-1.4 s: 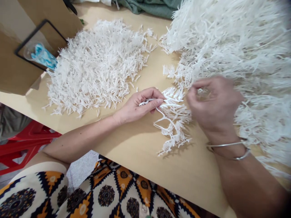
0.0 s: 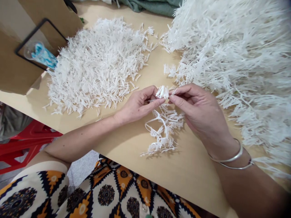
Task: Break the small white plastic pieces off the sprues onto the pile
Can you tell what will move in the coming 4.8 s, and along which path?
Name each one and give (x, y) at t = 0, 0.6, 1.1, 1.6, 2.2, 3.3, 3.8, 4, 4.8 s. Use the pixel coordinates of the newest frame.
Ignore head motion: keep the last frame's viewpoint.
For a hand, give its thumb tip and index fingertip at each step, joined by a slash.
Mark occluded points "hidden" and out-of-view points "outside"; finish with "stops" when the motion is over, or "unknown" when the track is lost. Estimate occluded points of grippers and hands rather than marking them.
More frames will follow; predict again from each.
white branched plastic sprue: (165, 121) (165, 123) (166, 125) (164, 128) (164, 131) (161, 130) (167, 133) (168, 134) (180, 113)
left hand: (171, 102)/(153, 103) (171, 104)/(158, 105) (171, 106)/(156, 108) (171, 106)/(155, 108) (174, 109)/(164, 112) (174, 106)/(161, 109) (177, 117)/(163, 119) (176, 120)/(162, 121) (170, 111)/(168, 99)
right hand: (167, 96)/(172, 95) (170, 95)/(168, 93) (179, 89)/(182, 86) (166, 101)/(166, 100) (179, 91)/(180, 92) (169, 98)/(168, 100) (184, 89)/(180, 82) (177, 94)/(175, 82) (192, 90)/(206, 91)

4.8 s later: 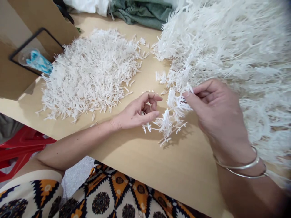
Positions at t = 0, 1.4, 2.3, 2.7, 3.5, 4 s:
white branched plastic sprue: (171, 116) (163, 133) (156, 164) (165, 148) (172, 103) (166, 118)
left hand: (162, 115)/(159, 104) (163, 114)/(158, 113) (165, 146)/(163, 143) (166, 130)/(164, 129) (165, 90)/(157, 92) (172, 102)/(164, 101)
right hand: (180, 95)/(192, 96) (170, 97)/(166, 88) (172, 101)/(171, 101) (157, 87)/(147, 86) (190, 90)/(184, 85) (170, 101)/(168, 100)

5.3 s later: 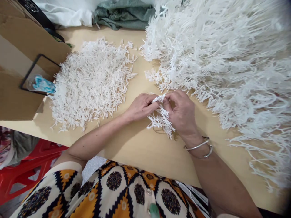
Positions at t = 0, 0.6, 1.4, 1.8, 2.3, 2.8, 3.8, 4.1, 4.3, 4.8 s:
white branched plastic sprue: (161, 116) (160, 118) (158, 122) (157, 121) (153, 133) (155, 133) (153, 133) (152, 130) (151, 130) (151, 127)
left hand: (160, 102)/(152, 108) (169, 110)/(157, 113) (163, 109)/(151, 112) (161, 107)/(152, 113) (159, 121)/(146, 124) (156, 119)/(148, 124) (157, 118)/(147, 124) (152, 113)/(144, 120) (152, 114)/(148, 117) (152, 111)/(149, 109)
right hand: (163, 99)/(162, 103) (172, 91)/(167, 89) (166, 96)/(165, 100) (163, 95)/(162, 99) (162, 98)/(160, 93) (150, 114)/(152, 112) (163, 96)/(159, 97) (164, 101)/(165, 99) (145, 116)/(149, 112) (157, 103)/(158, 107)

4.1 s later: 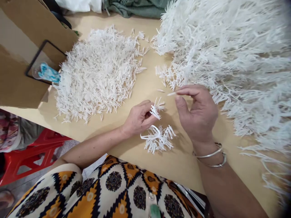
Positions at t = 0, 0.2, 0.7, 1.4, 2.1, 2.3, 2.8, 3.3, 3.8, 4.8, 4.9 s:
white branched plastic sprue: (157, 130) (157, 130) (157, 126) (158, 129) (160, 132) (158, 132) (157, 130) (159, 132) (160, 128) (156, 122) (157, 122)
left hand: (159, 111)/(150, 118) (160, 112)/(154, 115) (159, 109)/(157, 107) (159, 108)/(153, 110) (159, 105)/(156, 109) (159, 106)/(154, 110) (157, 105)/(152, 110) (157, 108)/(151, 112) (155, 102)/(151, 107) (160, 106)/(152, 106) (161, 107)/(153, 106)
right hand: (175, 99)/(176, 96) (152, 114)/(157, 109) (166, 101)/(166, 105) (162, 102)/(161, 106) (172, 99)/(162, 91) (161, 108)/(154, 101) (163, 102)/(160, 103) (178, 90)/(179, 94) (163, 103)/(158, 93) (159, 104)/(160, 99) (159, 104)/(158, 102)

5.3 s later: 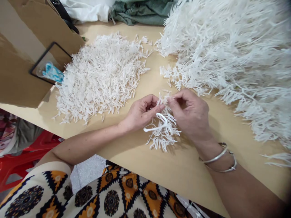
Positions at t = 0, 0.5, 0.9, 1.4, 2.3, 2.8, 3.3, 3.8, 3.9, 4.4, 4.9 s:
left hand: (172, 110)/(159, 112) (167, 104)/(157, 107) (167, 108)/(159, 108) (166, 102)/(158, 103) (163, 101)/(158, 102) (164, 106)/(159, 105) (162, 100)/(157, 101) (160, 99)/(157, 102) (158, 98)/(157, 101) (167, 108)/(161, 111) (167, 109)/(161, 110)
right hand: (173, 98)/(176, 102) (168, 100)/(166, 95) (170, 101)/(170, 103) (166, 105)/(164, 107) (184, 95)/(174, 87) (165, 103)/(167, 105) (181, 91)/(179, 88) (169, 101)/(168, 101) (169, 101)/(168, 101) (173, 98)/(170, 100) (182, 93)/(174, 88)

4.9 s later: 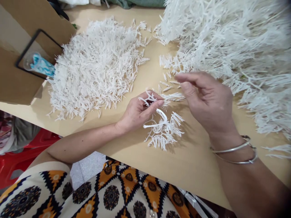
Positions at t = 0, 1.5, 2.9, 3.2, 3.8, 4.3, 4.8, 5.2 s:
white branched plastic sprue: (164, 121) (164, 122) (164, 124) (163, 122) (164, 133) (165, 148) (170, 143) (170, 142)
small bunch of white plastic pieces: hidden hidden (170, 84) (170, 84) (160, 88) (153, 92) (153, 92) (149, 87)
left hand: (166, 102)/(160, 104) (163, 103)/(161, 105) (162, 104)/(159, 104) (164, 101)/(159, 101) (172, 116)/(168, 114) (176, 132)/(172, 129) (174, 123)/(169, 121) (172, 123)/(172, 115)
right hand: (182, 85)/(174, 79) (169, 99)/(167, 99) (200, 83)/(195, 81) (190, 82)/(182, 76) (166, 98)/(158, 87) (177, 89)/(167, 86) (171, 91)/(161, 84) (167, 94)/(162, 78)

